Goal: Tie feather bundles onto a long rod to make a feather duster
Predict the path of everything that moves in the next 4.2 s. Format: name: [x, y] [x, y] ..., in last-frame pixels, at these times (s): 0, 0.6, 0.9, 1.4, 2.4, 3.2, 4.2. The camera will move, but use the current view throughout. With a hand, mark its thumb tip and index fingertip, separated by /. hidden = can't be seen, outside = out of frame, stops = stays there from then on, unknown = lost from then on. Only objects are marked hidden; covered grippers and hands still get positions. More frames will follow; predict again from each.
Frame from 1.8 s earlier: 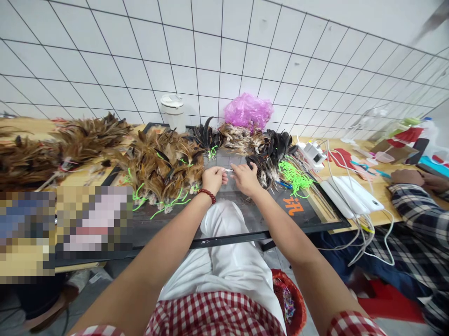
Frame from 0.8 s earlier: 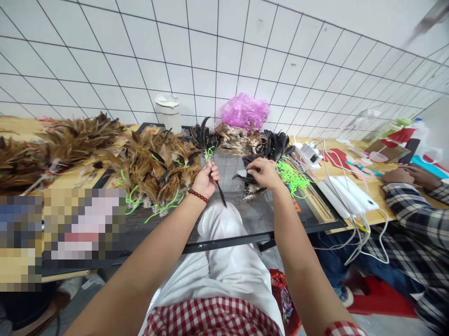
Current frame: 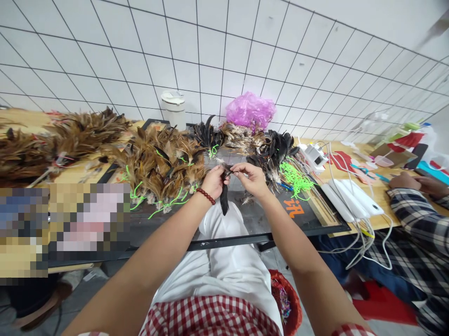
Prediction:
black feather bundle: [224, 194] [219, 196] [218, 199] [222, 196] [230, 194] [222, 198] [230, 187]
left hand: [228, 164]/[226, 167] [234, 165]/[233, 169] [238, 168]/[237, 172] [240, 171]/[238, 177] [245, 178]/[245, 182] [232, 168]/[232, 171] [230, 163]/[230, 166]
right hand: [235, 173]/[234, 173] [238, 166]/[239, 162] [239, 165]/[239, 166] [239, 167]/[239, 169] [243, 173]/[243, 173] [249, 186]/[250, 186] [233, 174]/[237, 179]

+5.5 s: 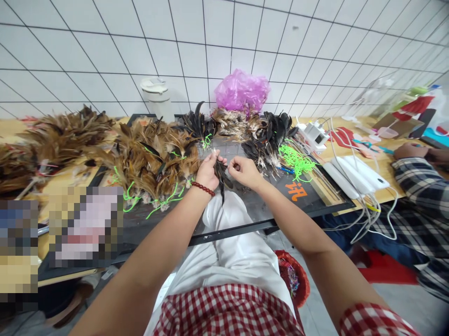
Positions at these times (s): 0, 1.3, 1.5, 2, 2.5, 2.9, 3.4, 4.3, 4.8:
black feather bundle: [221, 178] [222, 187] [223, 187] [224, 182] [225, 181] [226, 185] [224, 189] stops
left hand: [218, 151]/[218, 152] [231, 157]/[230, 162] [232, 158]/[230, 162] [231, 155]/[231, 159] [232, 154]/[231, 159] [236, 157]/[231, 166] [232, 156]/[231, 163] stops
right hand: [230, 168]/[230, 171] [259, 160]/[253, 159] [256, 164]/[249, 162] [232, 160]/[236, 158] [230, 160]/[235, 154] [233, 160]/[224, 151] [249, 152]/[244, 148] [257, 152]/[257, 146] [259, 145]/[259, 148]

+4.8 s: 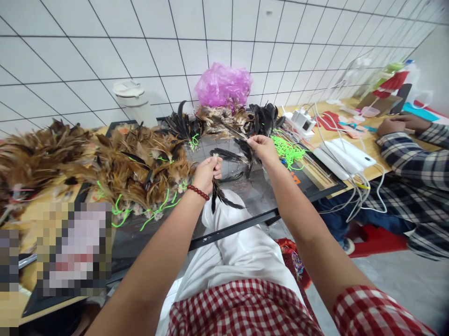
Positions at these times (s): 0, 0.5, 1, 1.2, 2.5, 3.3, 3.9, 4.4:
left hand: [219, 156]/[220, 161] [222, 155]/[222, 162] [227, 157]/[227, 163] [229, 157]/[229, 163] [219, 154]/[220, 160] [215, 150]/[211, 159] [204, 152]/[206, 160] [203, 155]/[206, 160]
right hand: [247, 140]/[248, 143] [237, 161]/[234, 159] [227, 162]/[228, 155] [226, 161]/[228, 154] [231, 154]/[232, 149] [230, 152]/[233, 153] [233, 156]/[233, 156] [238, 156]/[237, 155]

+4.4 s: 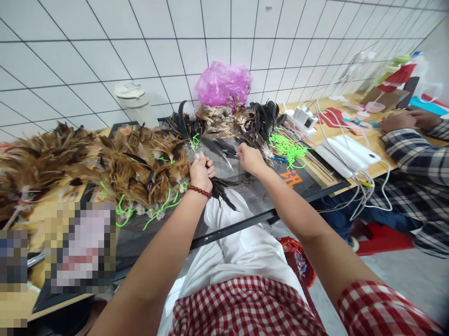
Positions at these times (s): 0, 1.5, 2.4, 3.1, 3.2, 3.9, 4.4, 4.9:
left hand: [204, 154]/[207, 160] [207, 152]/[209, 160] [208, 154]/[210, 160] [234, 165]/[230, 166] [233, 166]/[231, 166] [233, 161]/[233, 164] [232, 159]/[230, 166] [233, 158]/[227, 166]
right hand: [239, 154]/[238, 154] [232, 165]/[235, 162] [236, 153]/[234, 153] [234, 162]/[228, 163] [235, 161]/[227, 161] [229, 155]/[223, 149] [227, 161]/[218, 150] [225, 163]/[215, 152]

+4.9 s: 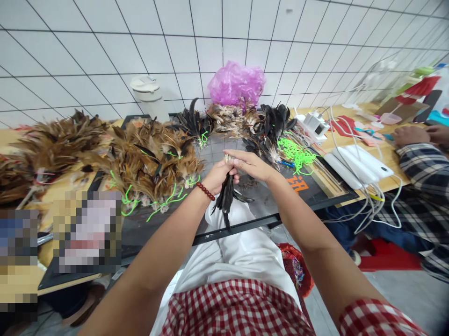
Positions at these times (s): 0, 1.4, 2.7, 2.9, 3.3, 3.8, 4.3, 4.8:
left hand: [240, 158]/[233, 166] [242, 166]/[234, 172] [226, 152]/[226, 161] [230, 153]/[229, 162] [227, 152]/[227, 158] [224, 154]/[225, 156] [228, 155]/[224, 160] [233, 157]/[230, 161]
right hand: [232, 163]/[222, 151] [235, 161]/[228, 161] [248, 148]/[250, 152] [238, 151]/[239, 151] [232, 166]/[226, 166] [251, 164]/[253, 161] [232, 166]/[240, 171] [233, 155]/[230, 153]

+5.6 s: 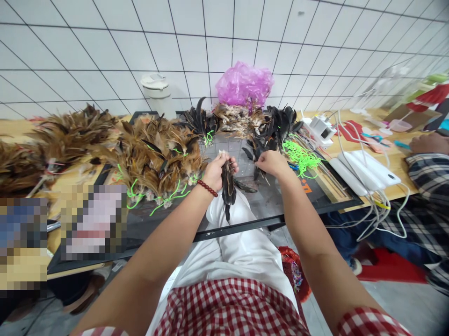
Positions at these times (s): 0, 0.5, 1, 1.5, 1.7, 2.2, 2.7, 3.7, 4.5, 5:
black feather bundle: [228, 185] [226, 194] [227, 193] [226, 191] [225, 191] [228, 185] [222, 196] [220, 193] [224, 188] [224, 188]
neon green string: hidden hidden hidden hidden [296, 143] [260, 140] [239, 159] [237, 156] [302, 171] hidden
left hand: [227, 153]/[227, 159] [241, 161]/[236, 166] [242, 160]/[241, 168] [239, 159]/[236, 165] [238, 158]/[236, 165] [232, 152]/[230, 159] [248, 166]/[242, 173] [241, 160]/[238, 163] [235, 157]/[236, 159] [234, 157]/[236, 159]
right hand: [256, 163]/[259, 164] [243, 152]/[238, 152] [245, 148]/[245, 151] [290, 145]/[289, 146] [293, 141]/[295, 143] [260, 125]/[264, 131] [237, 155]/[240, 157] [238, 159]/[240, 161] [302, 169]/[310, 171] [323, 146]/[325, 148]

